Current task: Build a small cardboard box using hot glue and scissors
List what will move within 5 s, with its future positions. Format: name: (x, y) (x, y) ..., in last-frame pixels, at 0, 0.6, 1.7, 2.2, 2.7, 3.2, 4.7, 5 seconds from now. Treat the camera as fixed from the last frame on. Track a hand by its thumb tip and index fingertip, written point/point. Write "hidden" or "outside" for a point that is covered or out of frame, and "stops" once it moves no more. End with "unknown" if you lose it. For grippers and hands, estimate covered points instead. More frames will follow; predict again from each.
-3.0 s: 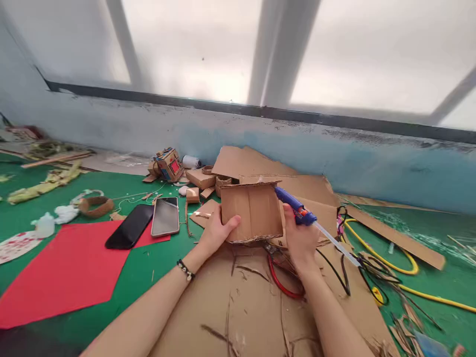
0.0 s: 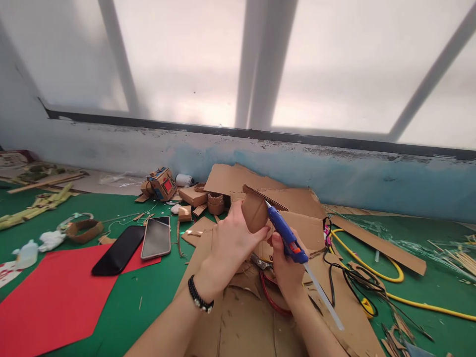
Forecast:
small cardboard box: (254, 211) (253, 211) (251, 211) (240, 212) (244, 222) (236, 221) (239, 223) (239, 224)
blue hot glue gun: (286, 235) (288, 234) (290, 232) (281, 235) (263, 233) (243, 216) (257, 212) (252, 214)
left hand: (268, 227)/(246, 205) (263, 225)/(239, 201) (259, 222)/(235, 200) (246, 211)/(228, 198) (240, 217)/(229, 208) (225, 215)/(227, 216) (230, 217)/(230, 217) (230, 218)/(229, 216)
right hand: (274, 232)/(273, 237) (274, 231)/(276, 240) (275, 229)/(276, 245) (268, 233)/(269, 229) (252, 232)/(257, 237) (233, 217)/(245, 227) (246, 213)/(256, 225) (243, 215)/(255, 226)

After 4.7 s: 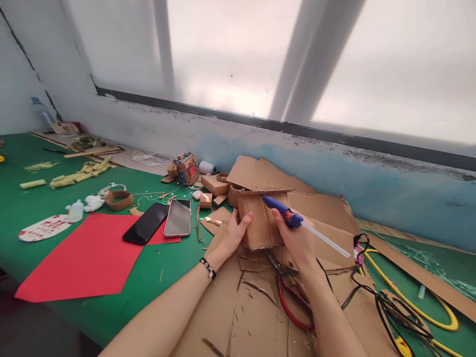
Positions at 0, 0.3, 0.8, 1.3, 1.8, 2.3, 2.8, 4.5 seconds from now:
small cardboard box: (260, 219) (260, 220) (262, 219) (263, 219) (263, 218) (265, 217) (260, 218) (253, 207)
blue hot glue gun: (283, 211) (278, 213) (291, 213) (280, 218) (298, 216) (309, 214) (308, 217) (303, 214)
left hand: (253, 211)/(251, 210) (253, 212)/(250, 210) (253, 211)/(250, 210) (254, 211)/(251, 209) (253, 212)/(250, 211) (248, 208)/(249, 210) (241, 203)/(250, 212) (235, 201)/(232, 203)
right hand: (272, 210)/(279, 224) (268, 212)/(277, 225) (280, 210)/(285, 223) (270, 219)/(276, 223) (285, 212)/(289, 221) (297, 210)/(299, 221) (297, 214)/(298, 225) (296, 214)/(301, 216)

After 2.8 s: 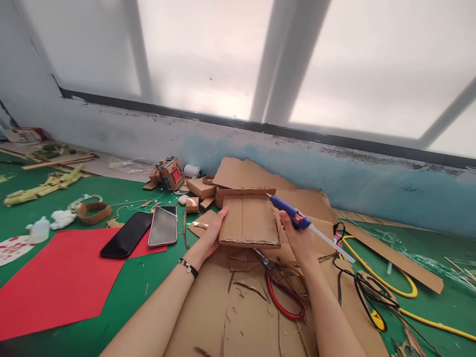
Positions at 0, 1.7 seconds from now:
small cardboard box: (248, 218) (241, 208)
left hand: (228, 206)/(237, 213) (222, 204)/(219, 206)

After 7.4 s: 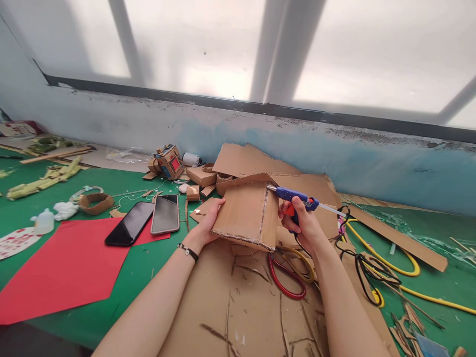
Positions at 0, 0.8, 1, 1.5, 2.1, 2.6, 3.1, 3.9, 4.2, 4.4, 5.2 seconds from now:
small cardboard box: (246, 212) (245, 209) (245, 209) (245, 209) (245, 208) (244, 205) stops
blue hot glue gun: (295, 199) (294, 202) (294, 202) (293, 204) (290, 208) (291, 204) (293, 202) (291, 203) (287, 200) stops
right hand: (293, 197)/(283, 213) (291, 202)/(281, 212) (290, 204)/(280, 212) (284, 207)/(282, 218) (279, 213)/(281, 224) (278, 208)/(281, 218) (279, 204)/(280, 211) (289, 205)/(276, 213) (284, 204)/(273, 210) (286, 201)/(275, 209) (292, 196)/(278, 209)

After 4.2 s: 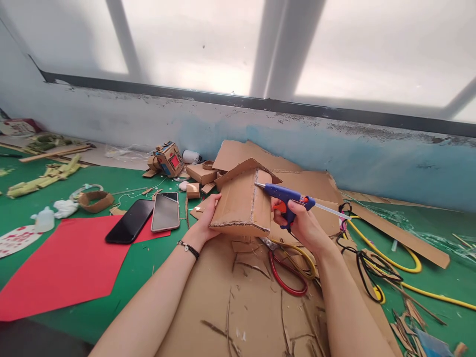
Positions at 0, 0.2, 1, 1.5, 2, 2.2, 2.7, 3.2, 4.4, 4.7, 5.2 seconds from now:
right hand: (285, 201)/(273, 207) (287, 198)/(275, 206) (293, 192)/(279, 206) (292, 191)/(282, 207) (292, 190)/(282, 206) (292, 190)/(282, 209) (291, 191)/(282, 209) (291, 191)/(284, 211) (290, 191)/(283, 208) (291, 193)/(283, 209) (288, 197)/(284, 217)

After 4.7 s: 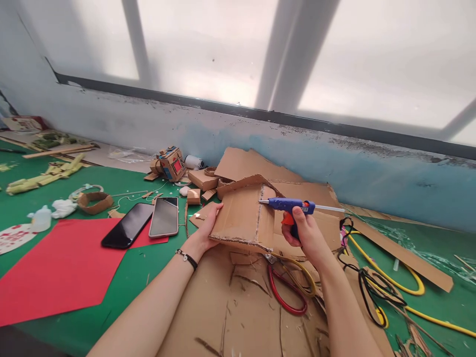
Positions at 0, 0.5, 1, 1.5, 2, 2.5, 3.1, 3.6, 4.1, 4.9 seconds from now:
small cardboard box: (244, 213) (243, 211) (243, 209) (244, 209) (246, 209) (245, 209) (245, 210) (242, 205) (242, 204) (245, 208)
blue hot glue gun: (291, 206) (288, 211) (287, 212) (291, 206) (294, 204) (293, 204) (290, 212) (287, 218) (289, 213) (294, 207)
right hand: (293, 206)/(285, 221) (291, 210)/(285, 229) (290, 210)/(287, 231) (291, 207)/(288, 232) (291, 205)/(287, 233) (292, 204)/(286, 232) (291, 212)/(288, 232) (287, 218)/(290, 243) (290, 212)/(287, 231) (292, 207)/(290, 236)

